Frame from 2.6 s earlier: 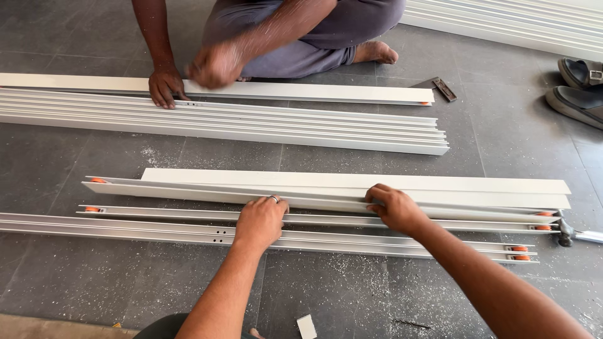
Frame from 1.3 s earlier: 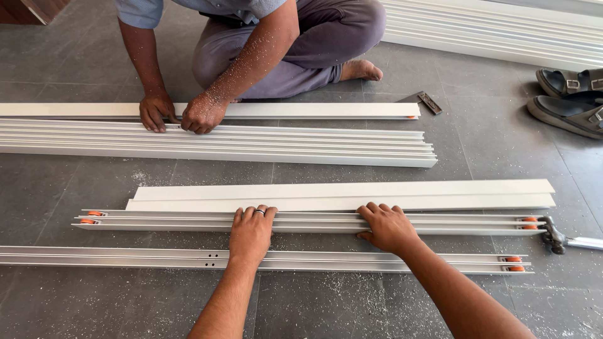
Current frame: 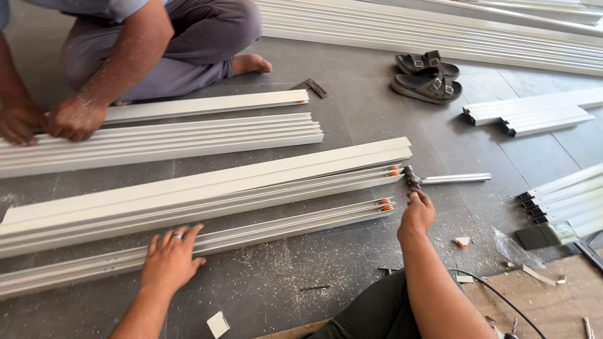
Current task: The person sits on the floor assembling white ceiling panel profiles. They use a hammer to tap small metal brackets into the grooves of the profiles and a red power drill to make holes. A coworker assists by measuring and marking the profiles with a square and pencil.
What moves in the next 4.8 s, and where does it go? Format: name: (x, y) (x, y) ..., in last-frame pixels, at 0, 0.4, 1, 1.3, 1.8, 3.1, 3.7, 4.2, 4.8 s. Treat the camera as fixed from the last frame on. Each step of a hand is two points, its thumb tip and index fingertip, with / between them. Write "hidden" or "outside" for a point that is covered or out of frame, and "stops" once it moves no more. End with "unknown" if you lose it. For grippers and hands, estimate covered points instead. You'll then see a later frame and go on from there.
pair of long white profiles with orange rollers: (198, 245) (202, 244) (190, 233) (239, 217) (239, 217) (239, 217) (239, 217) (164, 257) (158, 254)
small metal bracket: hidden hidden hidden (212, 307) hidden (255, 247) (204, 240) (209, 239) (211, 238)
left hand: (203, 262)/(196, 224) (198, 257)/(193, 233) (226, 277)/(209, 254) (211, 317)/(207, 289) (189, 301)/(183, 282) (260, 253)/(256, 238) (213, 240)/(205, 237) stops
right hand: (411, 193)/(410, 188) (396, 197)/(391, 191) (343, 192)/(344, 182) (402, 195)/(404, 188) (447, 267)/(457, 256) (292, 229)/(292, 229) (269, 240)/(268, 206) (250, 252)/(243, 204) (254, 247)/(247, 215)

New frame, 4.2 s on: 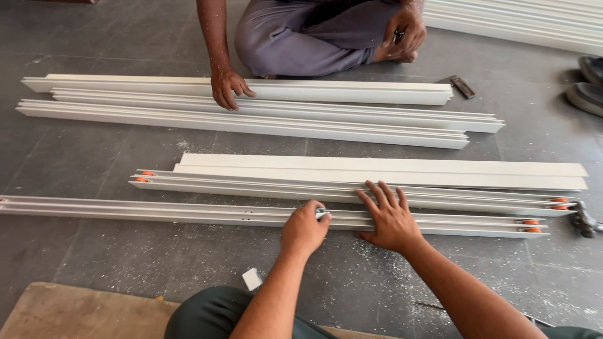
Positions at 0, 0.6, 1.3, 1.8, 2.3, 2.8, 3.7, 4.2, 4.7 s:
short white profile with orange rollers: (351, 190) (351, 190) (351, 190) (351, 190) (346, 192) (315, 185) (315, 185) (315, 185) (353, 183)
short white profile with orange rollers: (349, 199) (349, 199) (349, 199) (349, 199) (346, 199) (312, 193) (312, 193) (312, 193) (349, 190)
pair of long white profiles with orange rollers: (269, 218) (267, 214) (266, 214) (263, 211) (269, 206) (295, 203) stops
small metal bracket: (321, 214) (323, 213) (320, 211) (318, 210) (315, 208) (304, 206) (306, 227) (290, 209) (303, 212)
left hand: (329, 215)/(321, 210) (329, 217)/(320, 209) (328, 215)/(322, 208) (327, 212)/(321, 205) (325, 211)/(320, 204) (316, 211)/(307, 200) (318, 232)/(312, 214) (305, 207)/(302, 206) (314, 217)/(298, 188)
right hand: (355, 237)/(358, 189) (358, 233)/(358, 200) (354, 231)/(361, 194) (351, 225)/(361, 188) (352, 224)/(363, 185) (384, 228)/(396, 191) (439, 247)/(463, 218) (524, 208)/(533, 201) (564, 197)/(563, 191)

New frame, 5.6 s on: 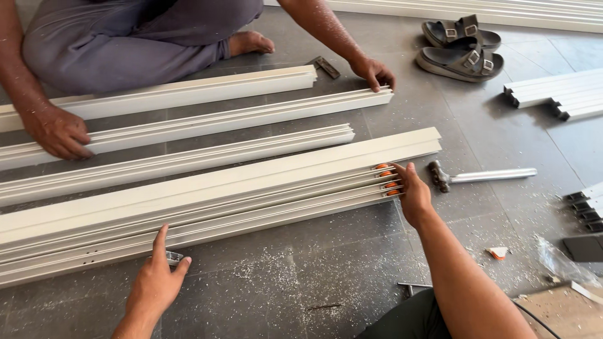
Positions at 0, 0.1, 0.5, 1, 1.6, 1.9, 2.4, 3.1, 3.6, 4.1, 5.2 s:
short white profile with orange rollers: (196, 213) (199, 209) (199, 207) (228, 195) (226, 194) (223, 193) (222, 193) (227, 192) (225, 193) (219, 196) (225, 191)
short white profile with orange rollers: (196, 221) (201, 218) (200, 215) (227, 203) (226, 202) (223, 201) (222, 201) (226, 201) (224, 202) (219, 204) (224, 199)
pair of long white profiles with orange rollers: (198, 234) (203, 232) (208, 230) (227, 221) (229, 220) stops
small metal bracket: (173, 258) (177, 250) (236, 196) (242, 185) (245, 183) stops
left hand: (188, 259)/(161, 226) (194, 250)/(172, 220) (248, 192)/(235, 181) (254, 184)/(243, 177) (258, 183)/(247, 176) stops
right hand: (412, 165)/(391, 165) (411, 164)/(390, 164) (410, 160)/(388, 160) (408, 164)/(391, 163) (397, 169)/(386, 168) (396, 168)/(386, 168) (397, 161)/(389, 165) (392, 167)/(389, 167) (394, 170)/(389, 173) (417, 167)/(413, 164) (395, 166)/(389, 168)

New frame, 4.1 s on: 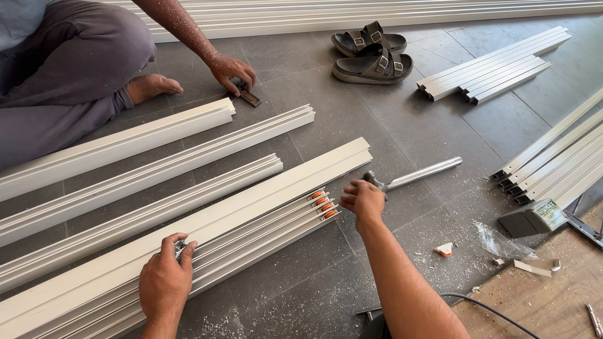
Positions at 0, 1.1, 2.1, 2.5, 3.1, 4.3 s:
left hand: (193, 246)/(179, 242) (196, 246)/(183, 242) (197, 248)/(184, 243) (197, 248)/(184, 243) (199, 248)/(186, 242) (205, 250)/(191, 243)
right hand: (358, 186)/(354, 182) (336, 190)/(331, 192) (334, 190)/(331, 194) (338, 188)/(338, 191) (344, 196)/(333, 192) (341, 200)/(330, 195)

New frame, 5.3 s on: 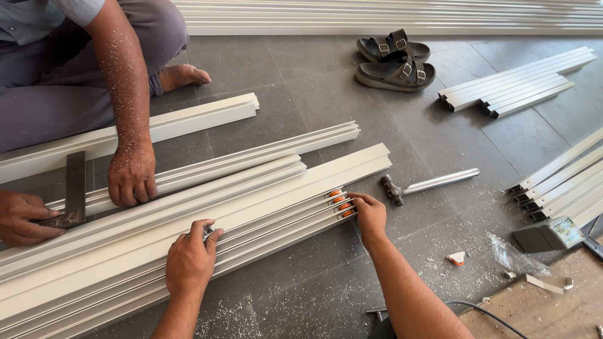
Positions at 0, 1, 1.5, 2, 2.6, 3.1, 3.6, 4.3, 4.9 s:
short white profile with orange rollers: (171, 252) (169, 254) (164, 256) (150, 261) (126, 280) (74, 300) stops
short white profile with orange rollers: (173, 261) (172, 263) (166, 264) (153, 270) (129, 290) (73, 313) stops
pair of long white profiles with orange rollers: (187, 273) (184, 275) (178, 278) (156, 286) (128, 307) outside stops
small metal bracket: (207, 233) (208, 230) (207, 231) (210, 230) (209, 231) (93, 311) outside outside outside
left hand: (221, 231)/(207, 224) (221, 230)/(207, 224) (219, 231)/(205, 224) (222, 228)/(209, 222) (222, 228)/(210, 222) (111, 308)/(102, 297) outside outside outside
right hand: (356, 200)/(348, 195) (363, 203)/(353, 196) (357, 208)/(351, 198) (356, 207)/(352, 198) (359, 209)/(355, 201) (318, 236)/(328, 213) (268, 299)/(276, 267) (247, 333)/(254, 300) (266, 311)/(270, 284)

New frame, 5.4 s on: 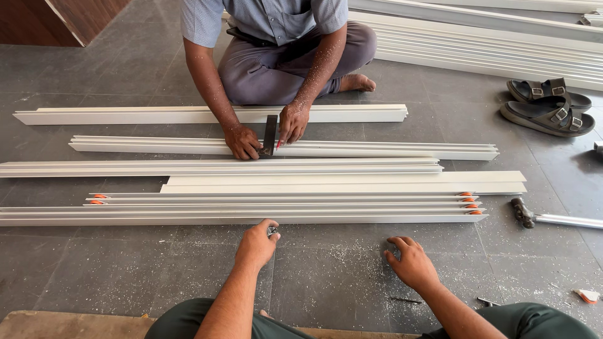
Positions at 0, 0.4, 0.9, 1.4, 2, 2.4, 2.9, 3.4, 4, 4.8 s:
small metal bracket: (271, 231) (271, 231) (272, 226) (275, 223) (276, 217) (270, 213) (269, 210) (268, 207) (251, 213) (260, 228)
left hand: (279, 235)/(276, 226) (279, 235)/(276, 226) (280, 230)/(277, 221) (282, 227)/(279, 218) (282, 220)/(277, 212) (277, 211)/(273, 206) (278, 207)/(274, 203) (276, 208)/(271, 201) (263, 211)/(256, 205) (282, 231)/(279, 219)
right hand: (386, 252)/(391, 240) (385, 252)/(390, 241) (384, 253)/(388, 241) (384, 251)/(387, 242) (360, 232)/(361, 222) (318, 205)/(326, 189) (325, 189)/(335, 181) (323, 187)/(333, 179) (414, 207)/(423, 196) (504, 241)/(517, 227)

